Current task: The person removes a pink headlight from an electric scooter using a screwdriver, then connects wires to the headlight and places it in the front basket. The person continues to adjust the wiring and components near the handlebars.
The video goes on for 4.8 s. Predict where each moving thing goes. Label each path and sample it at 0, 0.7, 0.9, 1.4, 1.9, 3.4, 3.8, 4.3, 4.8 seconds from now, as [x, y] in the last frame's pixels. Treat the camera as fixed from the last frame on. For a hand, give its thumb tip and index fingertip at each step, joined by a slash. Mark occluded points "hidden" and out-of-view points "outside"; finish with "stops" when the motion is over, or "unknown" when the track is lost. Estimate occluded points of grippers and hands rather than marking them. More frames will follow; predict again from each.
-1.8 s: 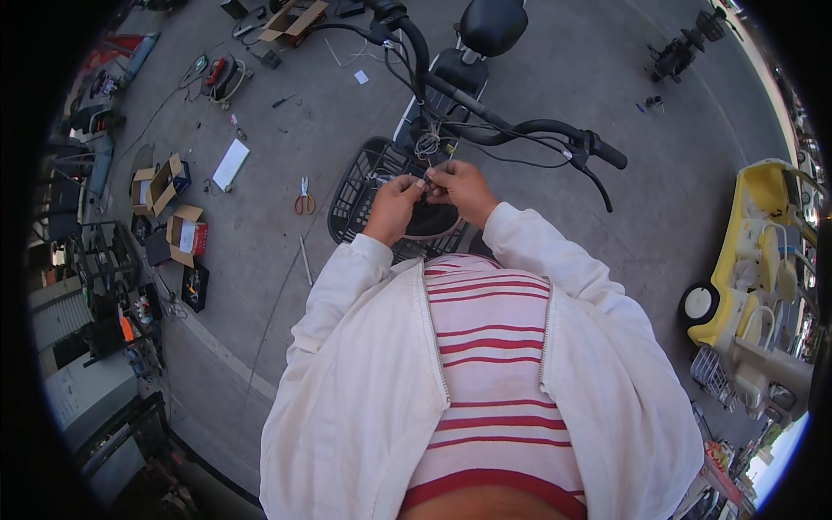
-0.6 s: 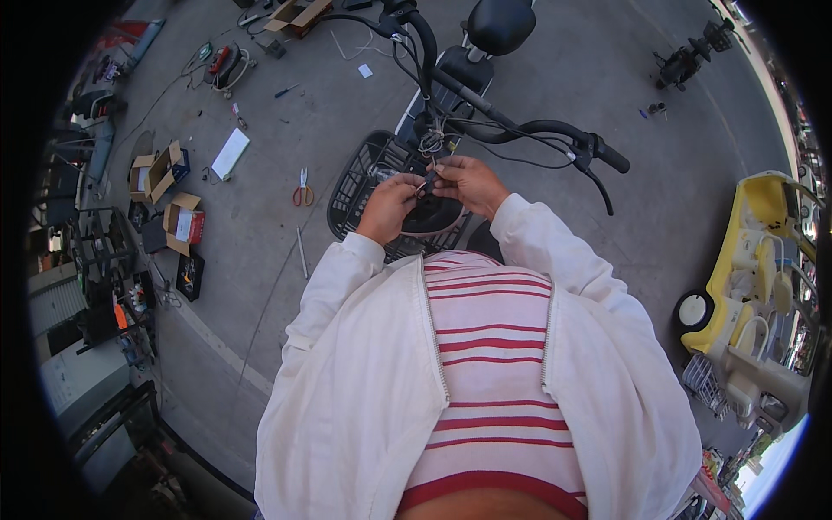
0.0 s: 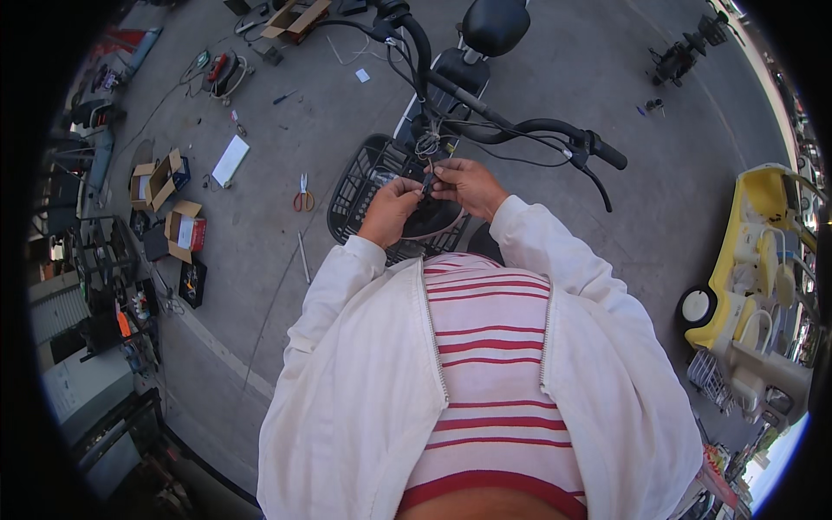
pink and black headlight: [432, 217] [430, 216] [432, 215] [430, 215] [439, 208] [442, 196] [438, 194] [439, 219] [499, 270]
left hand: [419, 192]/[421, 188] [425, 182]/[432, 188] [425, 181]/[431, 186] [420, 176]/[424, 181] [418, 177]/[423, 184] [431, 147]/[439, 156] [429, 145]/[434, 154] [418, 183]/[426, 196] [485, 226]/[492, 242]
right hand: [438, 167]/[429, 170] [430, 171]/[427, 176] [428, 169]/[429, 176] [426, 160]/[427, 168] [443, 154]/[443, 159] [438, 139]/[432, 144] [435, 140]/[433, 144] [457, 142]/[450, 155] [492, 276]/[505, 232]

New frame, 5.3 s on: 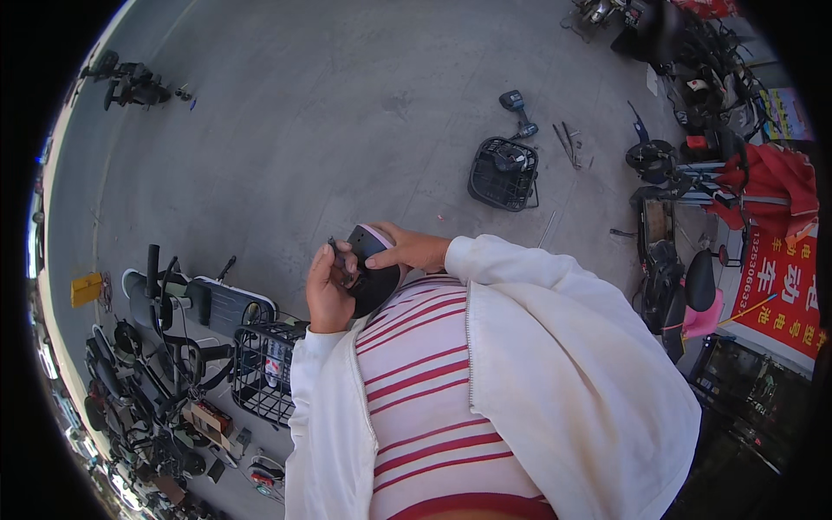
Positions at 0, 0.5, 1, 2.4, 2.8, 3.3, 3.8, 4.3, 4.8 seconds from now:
pink and black headlight: [370, 264] [494, 195] [490, 167] [518, 162] [524, 155] hidden hidden hidden hidden
black headlight with chrome rim: [507, 161] [507, 161] [507, 161] [570, 178] [582, 153] [528, 111] [416, 260] [363, 420] [313, 440]
left hand: [323, 248]/[343, 247] [476, 199]/[462, 162] [480, 186]/[462, 162] [510, 178]/[502, 154] [507, 154]/[495, 144] [534, 126]/[523, 82] [431, 294]/[371, 288] [382, 436]/[359, 444] [320, 446]/[309, 450]
right hand: [369, 265]/[370, 231] [500, 201]/[492, 191] [508, 166]/[499, 173] [572, 194]/[570, 189] [590, 168]/[581, 169] [545, 125]/[545, 133] [442, 233]/[420, 208] [363, 396]/[346, 377] [313, 430]/[303, 413]

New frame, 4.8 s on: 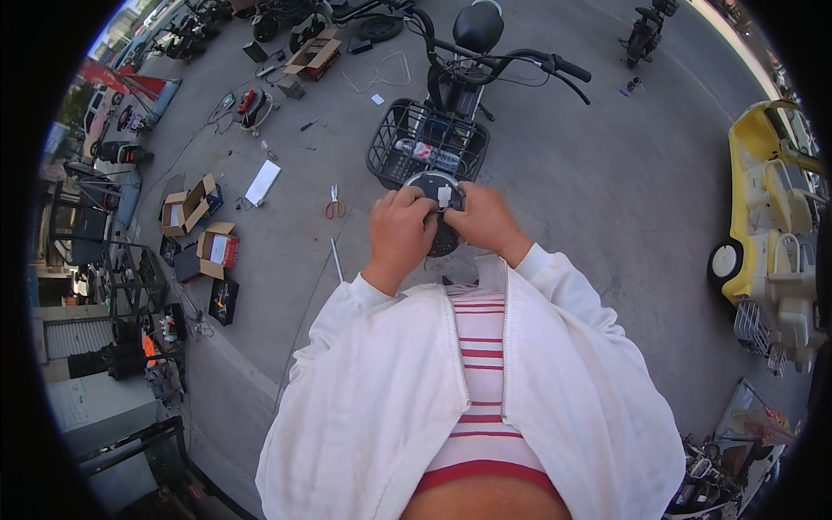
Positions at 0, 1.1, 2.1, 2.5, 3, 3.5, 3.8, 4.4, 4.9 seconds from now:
black headlight with chrome rim: [437, 208] [394, 95] [414, 72] [418, 68] [426, 82] [435, 79] [434, 83] [440, 77] [440, 63]
left hand: [433, 217]/[432, 203] [400, 104]/[403, 105] [401, 100]/[399, 104] [410, 88]/[414, 85] [430, 102]/[432, 103] [435, 92]/[435, 97] [433, 95]/[436, 98] [432, 93]/[433, 98] [430, 79]/[434, 84]
right hand: [451, 212]/[462, 203] [407, 129]/[421, 130] [446, 93]/[442, 91] [444, 93]/[439, 92] [442, 94]/[438, 94] [457, 88]/[449, 93] [453, 94]/[446, 96] [452, 91]/[446, 94] [459, 66]/[460, 70]

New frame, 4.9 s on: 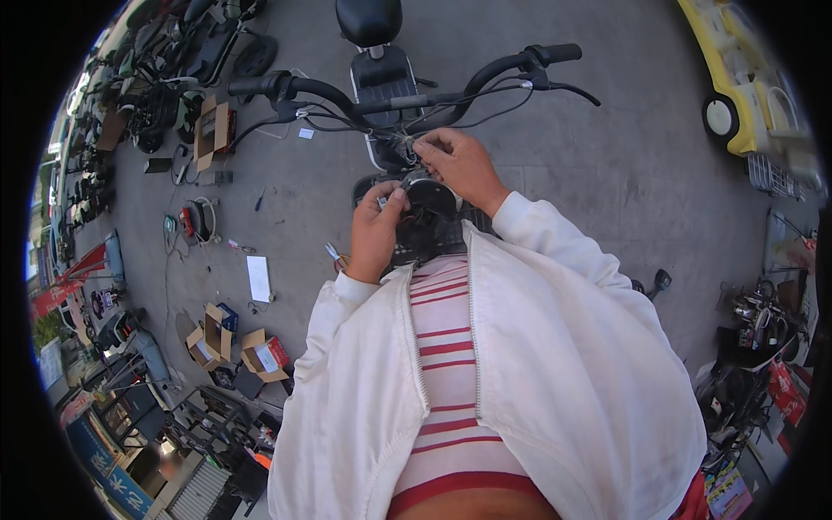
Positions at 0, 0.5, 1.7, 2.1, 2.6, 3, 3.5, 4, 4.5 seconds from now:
black headlight with chrome rim: [424, 213] [416, 221] [399, 214] [395, 204] [384, 201] stops
left hand: [399, 193]/[404, 188] [400, 190]/[404, 184] [388, 202]/[386, 204] [382, 198]/[381, 198] [376, 196]/[373, 189] [381, 193]/[378, 185] [380, 194]/[378, 187] [379, 195]/[376, 187] [385, 196]/[384, 187]
right hand: [422, 150]/[423, 147] [417, 173]/[414, 177] [404, 185]/[403, 179] [410, 167]/[404, 158] [402, 176]/[396, 170] [405, 177]/[398, 171] stops

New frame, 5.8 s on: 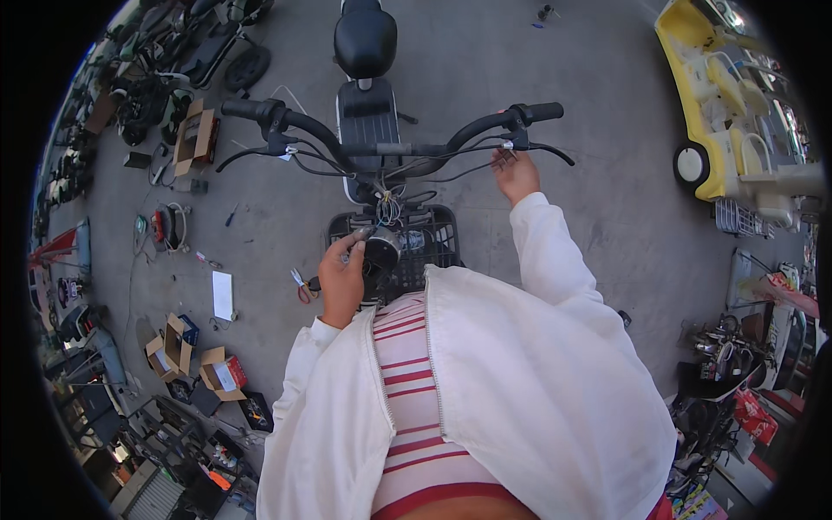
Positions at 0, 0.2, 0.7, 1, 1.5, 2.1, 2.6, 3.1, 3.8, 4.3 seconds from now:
black headlight with chrome rim: [378, 253] [372, 261] [358, 255] [357, 258] [367, 268] [381, 281] [387, 294] [373, 317] [382, 310] [390, 307]
left hand: [360, 244]/[359, 236] [350, 255]/[349, 248] [325, 250]/[330, 247] [307, 244]/[319, 240] [306, 246]/[321, 239] [331, 283]/[336, 261] [361, 306]/[364, 288] [361, 303]/[363, 284] [364, 293]/[370, 276] [382, 295]/[385, 278]
right hand: [513, 142]/[503, 144] [512, 116]/[499, 112] [513, 114]/[505, 109] [512, 114]/[504, 111] [395, 243]/[389, 240] [390, 274]/[394, 258] [399, 279]/[406, 264] [372, 304]/[367, 276] [397, 272]/[386, 269] [402, 263]/[394, 262]

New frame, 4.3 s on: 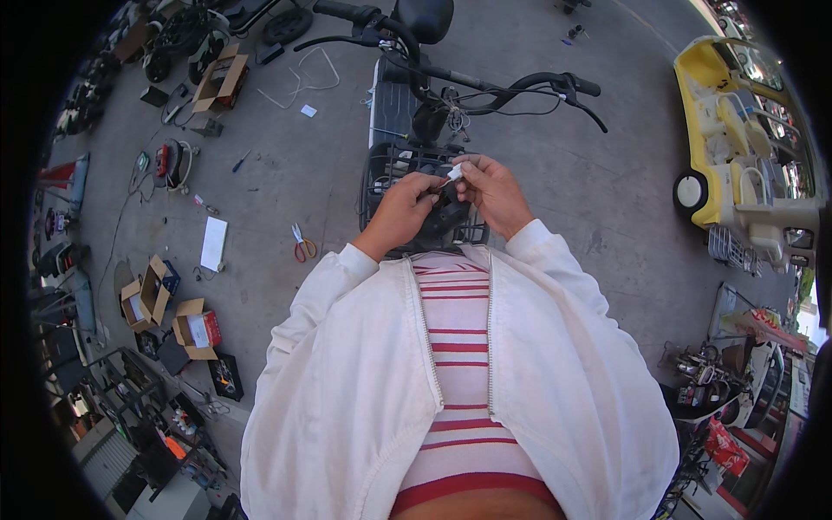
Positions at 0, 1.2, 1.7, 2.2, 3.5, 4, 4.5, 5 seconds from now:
black headlight with chrome rim: [441, 212] [438, 215] [436, 215] [432, 213] [421, 189] [438, 190] [436, 184] [440, 190]
left hand: [435, 198]/[441, 182] [433, 194]/[437, 190] [430, 194]/[436, 189] [427, 194]/[429, 192] [392, 170]/[400, 169] [427, 170]/[432, 169] [431, 162]/[431, 159] [432, 166]/[437, 163]
right hand: [466, 165]/[456, 165] [449, 179]/[444, 172] [448, 177]/[441, 171] [437, 184]/[430, 174] [474, 159]/[465, 158] [465, 137]/[458, 142] [458, 141]/[452, 142] [459, 142]/[450, 143]

